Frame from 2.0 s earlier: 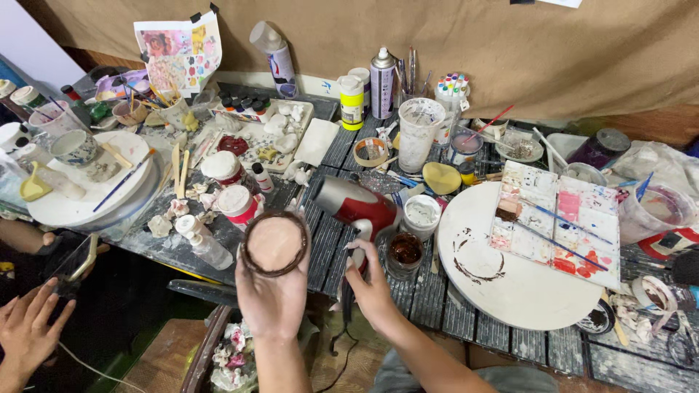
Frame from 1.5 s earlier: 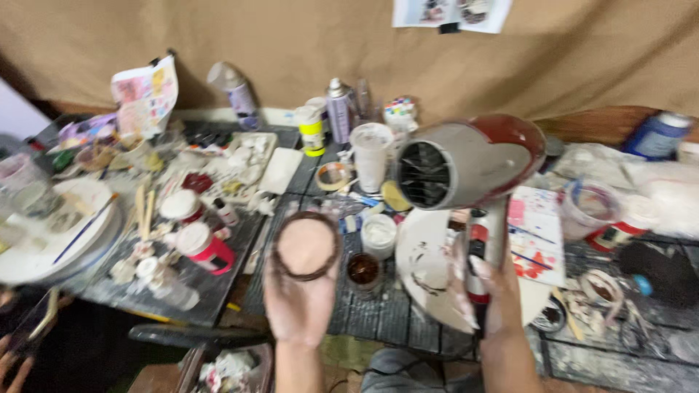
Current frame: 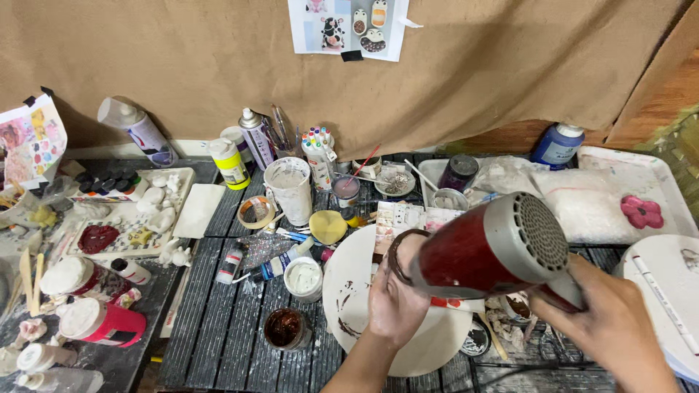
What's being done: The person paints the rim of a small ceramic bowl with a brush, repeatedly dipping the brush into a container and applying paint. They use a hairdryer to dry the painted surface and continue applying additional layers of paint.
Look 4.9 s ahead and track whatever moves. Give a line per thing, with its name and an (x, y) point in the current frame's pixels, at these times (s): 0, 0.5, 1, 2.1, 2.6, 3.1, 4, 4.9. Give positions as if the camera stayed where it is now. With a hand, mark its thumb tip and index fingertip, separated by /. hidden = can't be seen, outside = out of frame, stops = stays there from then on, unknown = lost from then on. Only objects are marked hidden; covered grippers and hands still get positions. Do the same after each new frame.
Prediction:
small pink ceramic bowl with brown rim: (411, 257) (416, 261) (421, 272) (426, 281) (419, 270) (429, 275) (427, 284) (430, 272)
red and silver hairdryer: (489, 249) (499, 219) (476, 219) (486, 231) (503, 245) (524, 230) (487, 236) (495, 233)
left hand: (387, 258)/(416, 237) (387, 261)/(411, 239) (390, 261)/(415, 240) (397, 263)/(426, 242) (394, 264)/(428, 245) (399, 267)/(428, 250) (408, 265)/(438, 247) (400, 263)/(432, 247)
right hand: (526, 294)/(549, 259) (540, 273)/(563, 235) (527, 268)/(550, 234) (540, 276)/(564, 229) (559, 282)/(575, 236) (565, 275)/(587, 235) (545, 275)/(561, 233) (542, 275)/(559, 234)

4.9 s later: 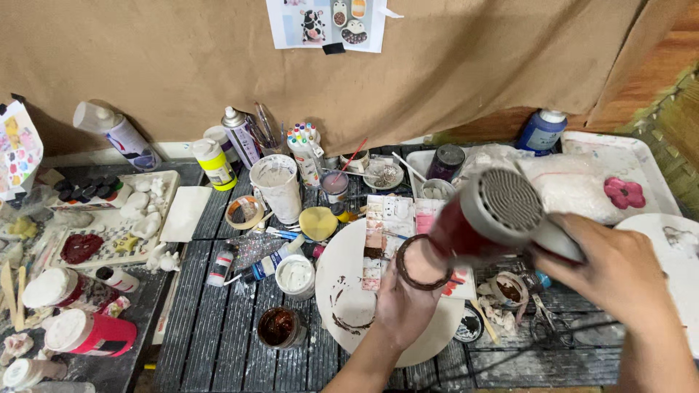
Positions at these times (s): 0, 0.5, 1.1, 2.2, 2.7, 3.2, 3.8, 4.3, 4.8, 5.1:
small pink ceramic bowl with brown rim: (424, 262) (380, 266) (136, 383) (328, 336) (416, 333) (408, 333) (424, 330) (406, 335) stops
red and silver hairdryer: (486, 221) (537, 180) (231, 279) (218, 320) stops
left hand: (394, 255)/(425, 237) (349, 265)/(373, 244) outside/(94, 372) (291, 338)/(321, 311) (376, 325)/(416, 309) (370, 327)/(407, 310) (356, 340)/(386, 313) (324, 360)/(288, 347) (316, 332)/(263, 326) (312, 332)/(268, 327)
right hand: (532, 259)/(548, 218) (533, 253)/(560, 232) (243, 352)/(256, 297) (396, 375)/(396, 369) (414, 375)/(437, 302) (410, 368)/(422, 300) (422, 364)/(460, 303) (431, 363)/(455, 292) (549, 341)/(555, 320) (467, 352)/(500, 306)

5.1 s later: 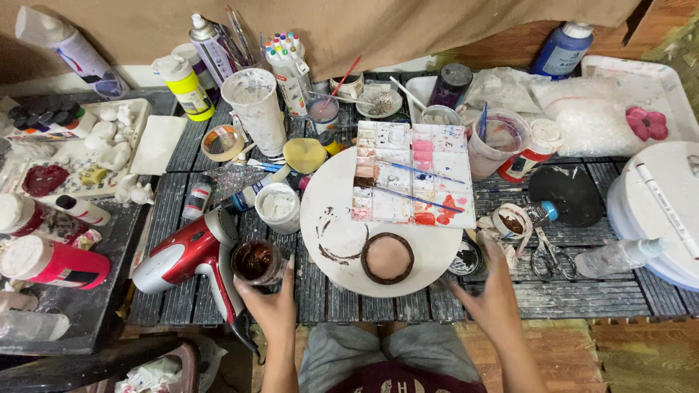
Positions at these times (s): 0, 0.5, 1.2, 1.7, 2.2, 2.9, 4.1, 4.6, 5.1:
jar of brown paint: (259, 265) (293, 265) (438, 241) (448, 249) (425, 196) (394, 260) (287, 328) (260, 283) (255, 274)
white paint jar lid: (511, 223) (511, 223) (502, 235) (484, 237) (460, 184) (437, 235) (302, 324) (248, 275) (250, 262)
left hand: (289, 265)/(240, 261) (328, 274)/(270, 251) (424, 269)/(423, 214) (445, 288)/(452, 224) (421, 235)/(410, 171) (394, 307)/(387, 231) (311, 342)/(283, 273) (290, 278)/(242, 261) (287, 264)/(234, 264)
right hand: (449, 283)/(487, 236) (511, 240)/(562, 211) (496, 270)/(532, 177) (471, 263)/(471, 200) (459, 169)/(450, 142) (428, 257)/(415, 199) (293, 320)/(280, 281) (264, 297)/(264, 246) (425, 298)/(471, 258)

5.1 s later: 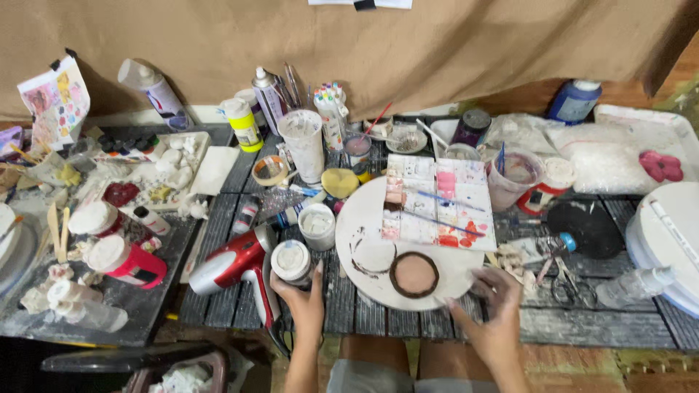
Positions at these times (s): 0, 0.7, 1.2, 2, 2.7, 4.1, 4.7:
small pink ceramic bowl with brown rim: (414, 274) (416, 281) (416, 279) (424, 283) (447, 311) (342, 246) (339, 242)
left hand: (319, 267)/(273, 264) (383, 316)/(362, 290) (402, 322)/(379, 288) (411, 324)/(388, 288) (390, 291)/(414, 258) (313, 248)/(339, 227) (314, 249)/(341, 228)
right hand: (447, 299)/(490, 263) (396, 292)/(451, 252) (399, 294)/(452, 254) (408, 294)/(459, 248) (424, 322)/(514, 299) (455, 223)/(453, 210) (434, 223)/(433, 213)

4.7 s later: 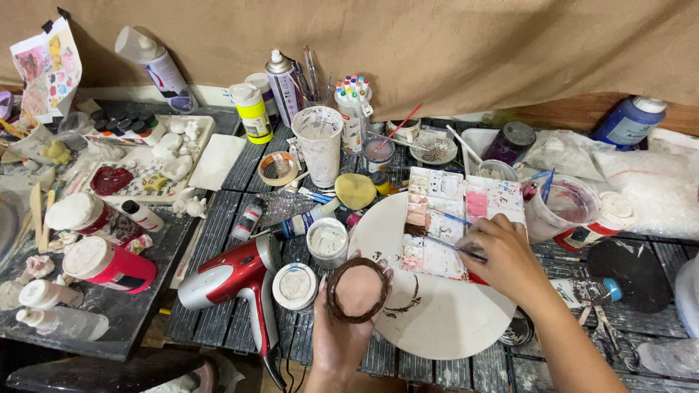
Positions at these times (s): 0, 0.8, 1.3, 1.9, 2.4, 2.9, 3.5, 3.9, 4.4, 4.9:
small pink ceramic bowl with brown rim: (357, 289) (360, 292) (374, 269) (374, 249) (381, 248) (377, 251) (376, 252) stops
thin red paintbrush: (402, 123) (402, 123) (402, 123) (382, 135) (388, 131) (394, 126) (404, 152) (404, 152) (401, 141) (400, 107)
left hand: (324, 282)/(356, 259) (325, 286)/(358, 264) (342, 261)/(375, 237) (345, 241)/(373, 218) (351, 239)/(382, 216) (346, 245)/(379, 221) stops
right hand: (462, 260)/(462, 249) (475, 247)/(472, 239) (471, 217)/(468, 205) (401, 144)/(392, 128) (412, 125)/(411, 120) (407, 126)/(407, 125) (407, 130)/(404, 133) (399, 129)/(386, 127) (387, 146)/(386, 139) (395, 110)/(403, 106)

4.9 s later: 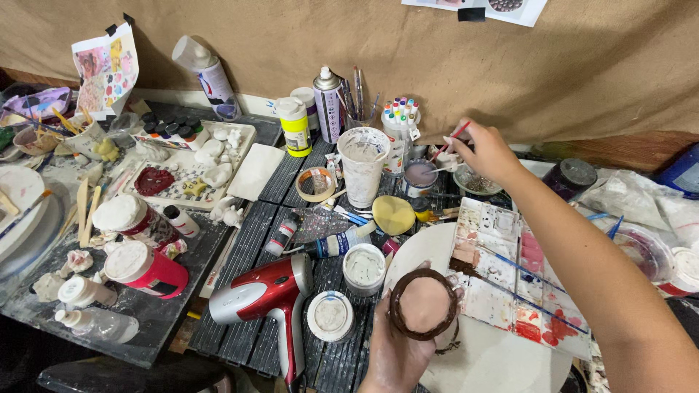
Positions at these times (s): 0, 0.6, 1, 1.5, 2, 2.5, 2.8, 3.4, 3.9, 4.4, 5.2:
small pink ceramic bowl with brown rim: (423, 303) (429, 311) (464, 332) (501, 382) outside outside outside outside (509, 392) outside outside
thin red paintbrush: (451, 139) (481, 135) (548, 237) outside outside outside outside outside outside outside outside
left hand: (389, 291)/(427, 269) (394, 293)/(433, 274) (427, 314)/(469, 300) (469, 358)/(509, 341) (474, 370)/(513, 354) (472, 372)/(513, 357) (468, 372)/(510, 358) (470, 373)/(510, 359) (474, 370)/(510, 355) (479, 372)/(522, 356) (512, 372)/(551, 359)
right hand: (448, 143)/(457, 139) (474, 136)/(484, 134) outside outside outside outside outside outside outside outside outside

